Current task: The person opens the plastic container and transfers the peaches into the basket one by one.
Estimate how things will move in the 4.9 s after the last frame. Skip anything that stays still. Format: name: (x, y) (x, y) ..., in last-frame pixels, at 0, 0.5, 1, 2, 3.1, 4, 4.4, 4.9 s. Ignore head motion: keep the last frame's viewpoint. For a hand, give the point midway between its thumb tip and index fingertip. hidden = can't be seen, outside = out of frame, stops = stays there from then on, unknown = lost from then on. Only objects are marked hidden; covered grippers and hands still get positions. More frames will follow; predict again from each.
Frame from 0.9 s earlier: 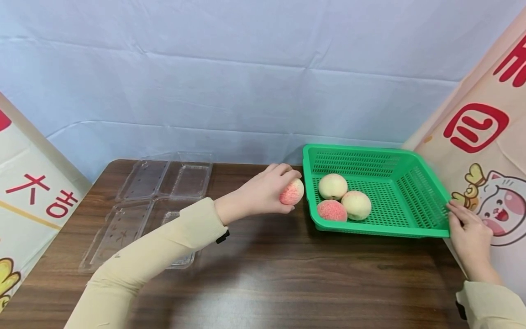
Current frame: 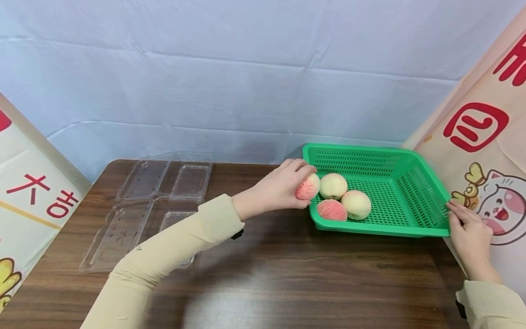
pink and cream peach: (307, 186) (316, 185) (324, 183) (335, 179) (352, 182) (372, 187) (381, 190) (390, 194)
left hand: (318, 187) (327, 185) (334, 183) (345, 180) (362, 183) (382, 189) (393, 191) (401, 196)

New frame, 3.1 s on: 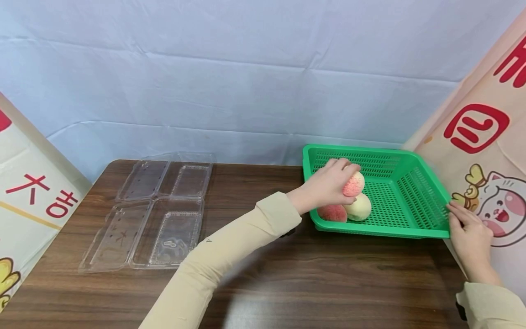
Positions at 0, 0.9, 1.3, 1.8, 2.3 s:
pink and cream peach: (353, 183) (372, 188) (382, 191) (391, 195) (397, 202)
left hand: (363, 184) (383, 190) (393, 192) (401, 197) (408, 204)

